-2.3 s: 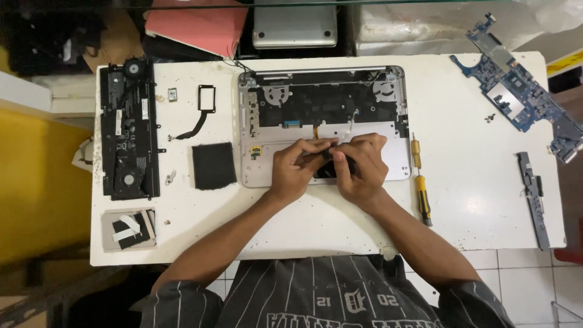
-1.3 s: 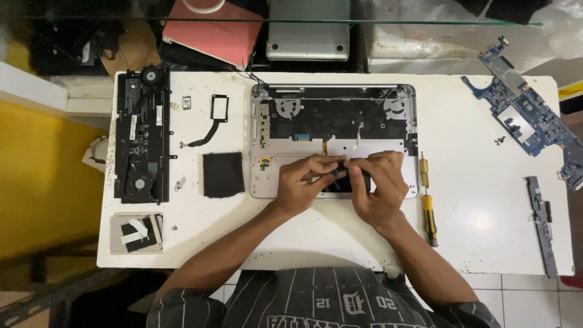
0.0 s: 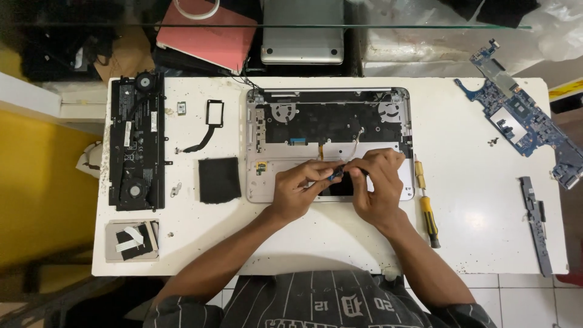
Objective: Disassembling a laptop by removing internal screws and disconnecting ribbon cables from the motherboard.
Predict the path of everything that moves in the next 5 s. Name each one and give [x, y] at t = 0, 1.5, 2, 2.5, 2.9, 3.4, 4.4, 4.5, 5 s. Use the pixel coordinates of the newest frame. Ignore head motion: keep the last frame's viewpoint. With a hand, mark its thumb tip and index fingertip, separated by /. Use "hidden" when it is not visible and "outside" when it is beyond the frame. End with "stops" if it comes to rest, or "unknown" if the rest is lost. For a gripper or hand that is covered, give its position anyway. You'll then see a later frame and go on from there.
short black flex cable: [353, 169] [448, 189] [459, 186] [360, 186] [350, 188] [348, 181] stops
yellow and black screwdriver: [425, 203] [429, 203] [439, 204] [434, 208] stops
left hand: [338, 175]/[331, 183] [345, 176]/[339, 175] [346, 180]/[340, 179] [334, 177]/[327, 175] [336, 181]/[326, 181] [338, 186]/[331, 181] [334, 184]/[324, 179] [333, 184]/[324, 182] [338, 190]/[332, 187]
right hand: [354, 170]/[345, 169] [429, 194]/[435, 193] [431, 189]/[444, 179] [350, 176]/[330, 178] [339, 199]/[330, 188] [361, 189]/[347, 189] [344, 197]/[337, 194] [347, 195]/[341, 187] [363, 193]/[349, 191]

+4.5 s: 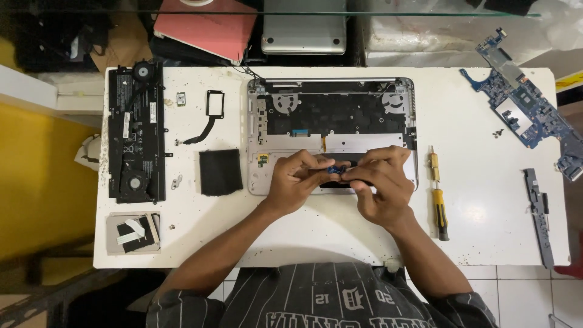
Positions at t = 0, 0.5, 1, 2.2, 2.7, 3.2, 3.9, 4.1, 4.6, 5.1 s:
right hand: [352, 187]/[344, 178] [368, 185]/[352, 183] [368, 182]/[354, 177] [351, 182]/[344, 182] [358, 183]/[348, 185] [353, 187]/[344, 182] [342, 172]/[338, 173] [341, 161]/[334, 162] [351, 173]/[344, 174] [347, 177]/[337, 180]

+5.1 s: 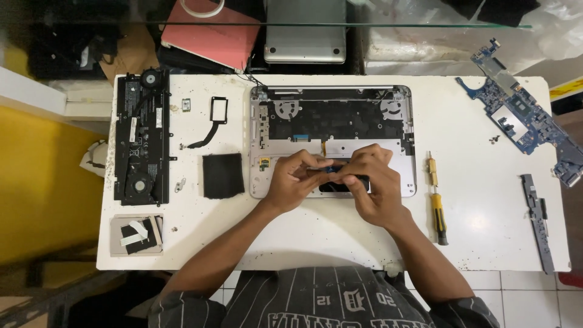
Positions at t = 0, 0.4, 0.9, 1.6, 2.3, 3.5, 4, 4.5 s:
right hand: [344, 177]/[334, 181] [341, 174]/[344, 174] [345, 171]/[345, 171] [345, 172]/[344, 172] [350, 178]/[336, 178] [347, 174]/[342, 178] [341, 176]/[334, 181] [341, 180]/[335, 181]

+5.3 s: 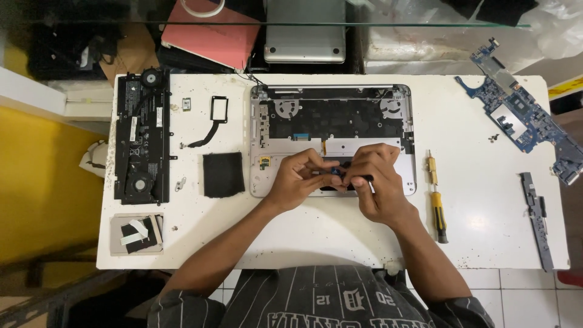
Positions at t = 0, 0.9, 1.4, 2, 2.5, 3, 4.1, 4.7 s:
right hand: [354, 180]/[345, 183] [343, 171]/[352, 170] [343, 179]/[344, 179] [347, 180]/[347, 178] [351, 180]/[349, 180] [351, 174]/[351, 175] [345, 175]/[344, 170] [347, 174]/[345, 168]

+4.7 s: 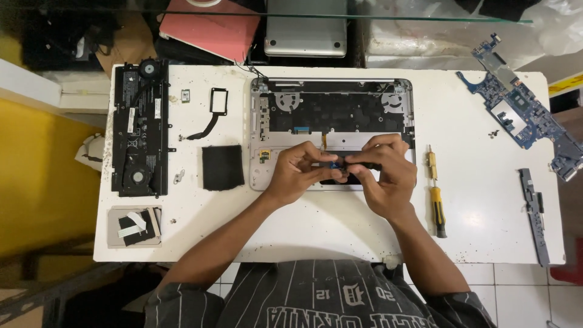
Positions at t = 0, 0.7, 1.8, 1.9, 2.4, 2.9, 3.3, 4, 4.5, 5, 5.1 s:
right hand: [350, 167]/[348, 161] [351, 171]/[346, 164] [342, 174]/[339, 164] [341, 175]/[337, 167] [341, 171]/[337, 166] [341, 173]/[339, 170] [339, 173]/[338, 172] [339, 175]/[340, 170] [343, 168]/[346, 167] [355, 163]/[349, 158] [361, 166]/[346, 166]

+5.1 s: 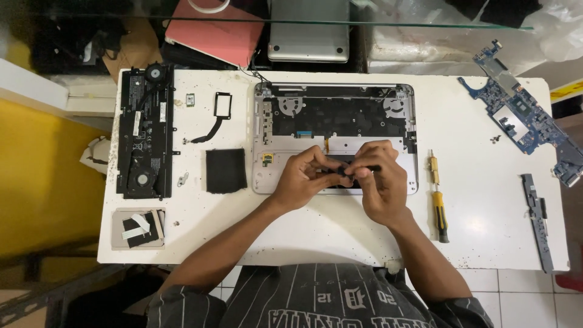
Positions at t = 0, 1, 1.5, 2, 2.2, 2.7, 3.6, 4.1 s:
short black flex cable: [366, 169] [364, 171] [361, 175] [359, 179] stops
right hand: [361, 168]/[347, 169] [360, 174]/[347, 167] [341, 171]/[341, 167] [338, 178]/[334, 173] [338, 174]/[336, 172] [336, 179]/[332, 176] [338, 181]/[329, 177] [340, 175]/[334, 173]

